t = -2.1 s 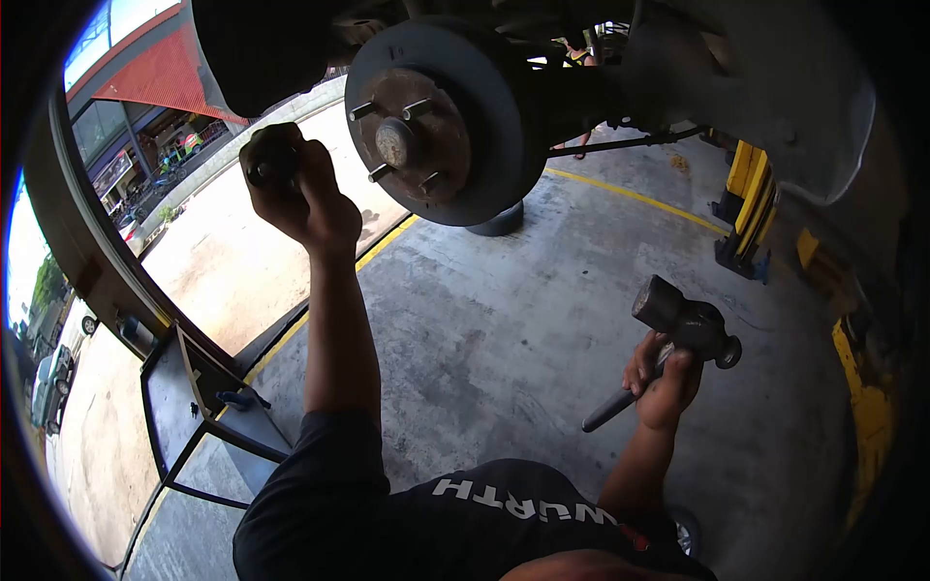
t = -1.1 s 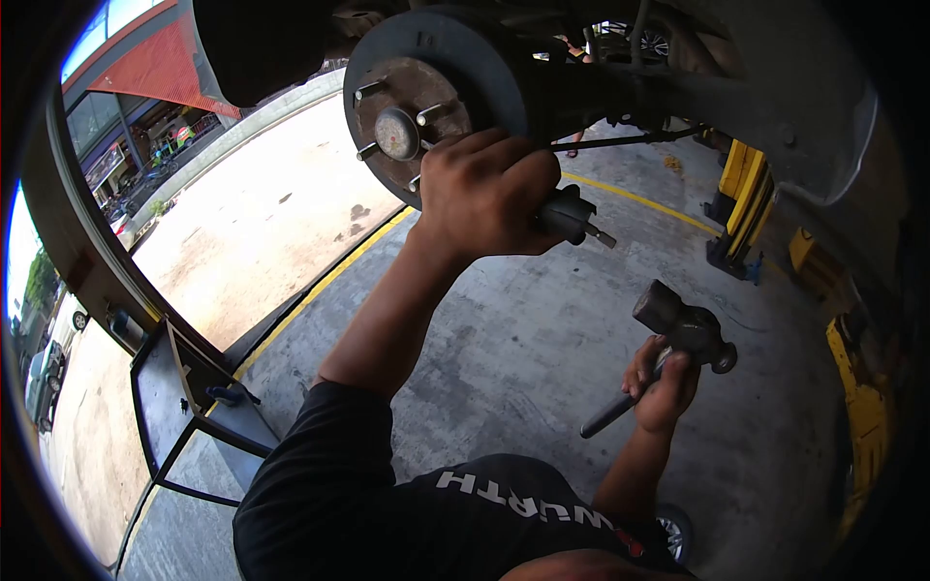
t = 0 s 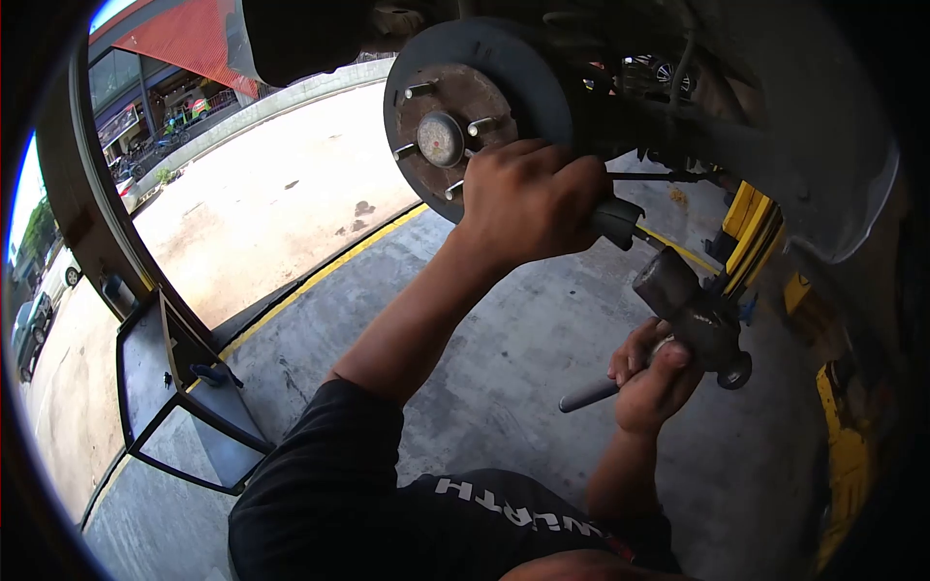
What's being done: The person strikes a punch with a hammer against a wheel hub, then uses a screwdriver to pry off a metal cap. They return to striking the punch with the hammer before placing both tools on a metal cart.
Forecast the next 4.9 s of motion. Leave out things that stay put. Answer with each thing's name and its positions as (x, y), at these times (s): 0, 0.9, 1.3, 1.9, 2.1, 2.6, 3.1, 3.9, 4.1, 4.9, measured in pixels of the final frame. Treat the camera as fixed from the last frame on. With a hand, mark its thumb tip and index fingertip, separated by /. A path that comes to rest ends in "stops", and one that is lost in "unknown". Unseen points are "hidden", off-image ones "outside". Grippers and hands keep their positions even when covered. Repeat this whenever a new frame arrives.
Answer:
ball-peen hammer: (674, 337) (717, 361) (699, 359) (669, 380) (665, 379) (669, 389) (680, 382) (687, 342) (683, 356) (681, 385)
black-handled screwdriver: (581, 206) (573, 216) (552, 259) (320, 120) (487, 276) (574, 232) (573, 231) (571, 220) (572, 222) (324, 128)
left hand: (588, 205)/(584, 199) (578, 205)/(585, 198) (575, 232)/(555, 231) (342, 103)/(330, 98) (540, 241)/(492, 238) (593, 222)/(569, 215) (583, 208)/(571, 203) (579, 213)/(577, 199) (574, 210)/(578, 196) (343, 117)/(332, 114)
right hand: (684, 351)/(657, 320) (741, 386)/(701, 340) (721, 373)/(686, 342) (686, 392)/(660, 362) (682, 392)/(656, 357) (688, 396)/(661, 372) (697, 397)/(673, 360) (707, 358)/(673, 332) (699, 374)/(667, 337) (701, 391)/(677, 370)

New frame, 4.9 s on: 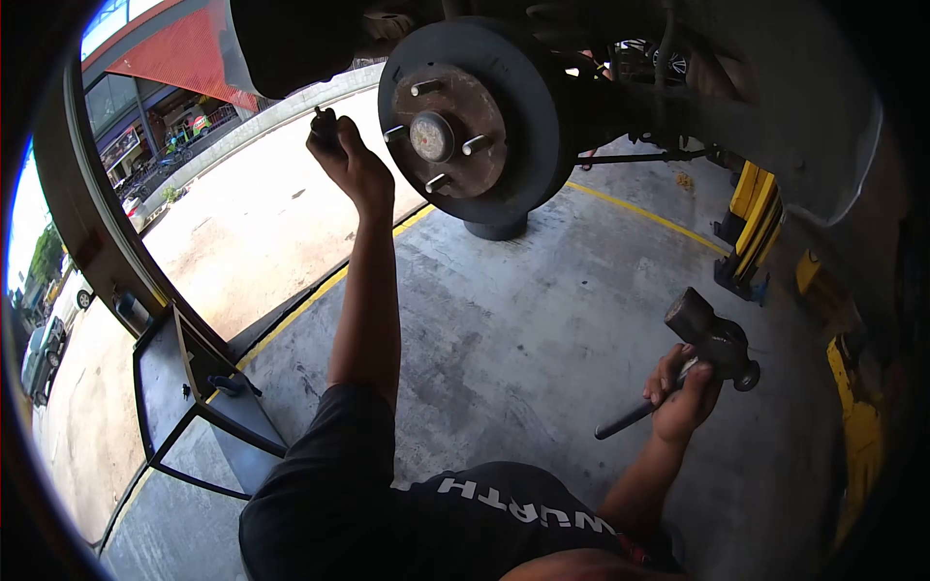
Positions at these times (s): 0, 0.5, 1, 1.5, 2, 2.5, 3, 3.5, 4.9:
ball-peen hammer: (692, 362) (683, 364) (679, 363) (687, 308) (710, 317) (701, 340) (674, 348) (675, 346) (712, 316)
black-handled screwdriver: (325, 134) (596, 195) (585, 190) (583, 174) (577, 191) (360, 202) (304, 112) (588, 190) (583, 186)
left hand: (343, 122)/(332, 119) (617, 209)/(592, 186) (611, 186)/(575, 170) (587, 172)/(583, 166) (581, 176)/(574, 172) (400, 180)/(358, 178) (330, 104)/(328, 92) (607, 199)/(584, 175) (599, 182)/(568, 165)
right hand: (711, 366)/(687, 347) (703, 371)/(676, 346) (698, 367)/(673, 349) (702, 316)/(671, 292) (739, 315)/(703, 299) (727, 345)/(695, 326) (688, 352)/(666, 338) (695, 347)/(668, 333) (731, 315)/(694, 289)

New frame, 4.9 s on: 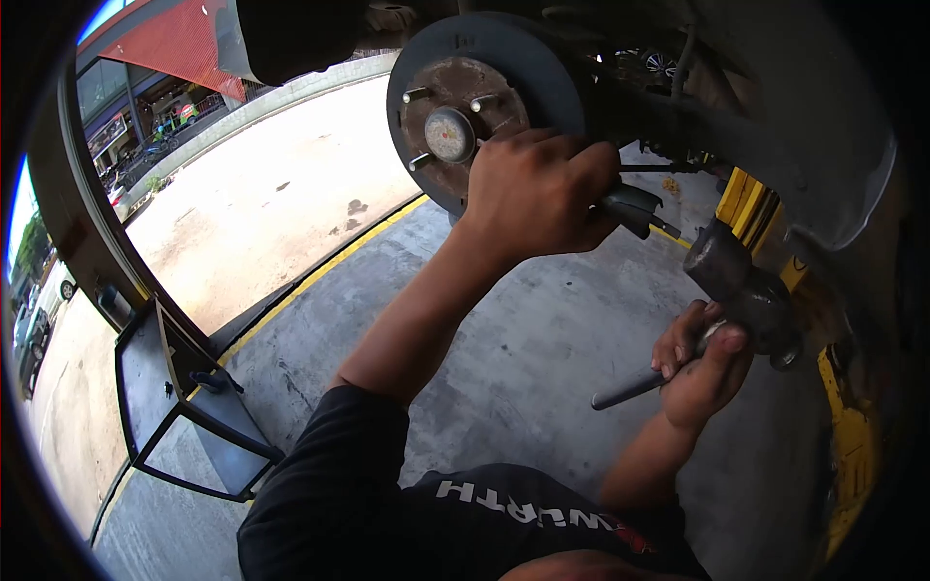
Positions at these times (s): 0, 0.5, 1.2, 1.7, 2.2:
ball-peen hammer: (719, 328) (711, 320) (410, 465) (189, 423) (152, 399)
black-handled screwdriver: (599, 196) (627, 181) (265, 500) (216, 490) (186, 459)
left hand: (614, 193)/(586, 175) (622, 201)/(605, 177) (270, 506)/(266, 506) (220, 489)/(220, 496) (185, 458)/(188, 463)
right hand: (738, 329)/(701, 302) (738, 306)/(689, 294) (403, 472)/(409, 469) (196, 427)/(198, 419) (157, 396)/(154, 389)

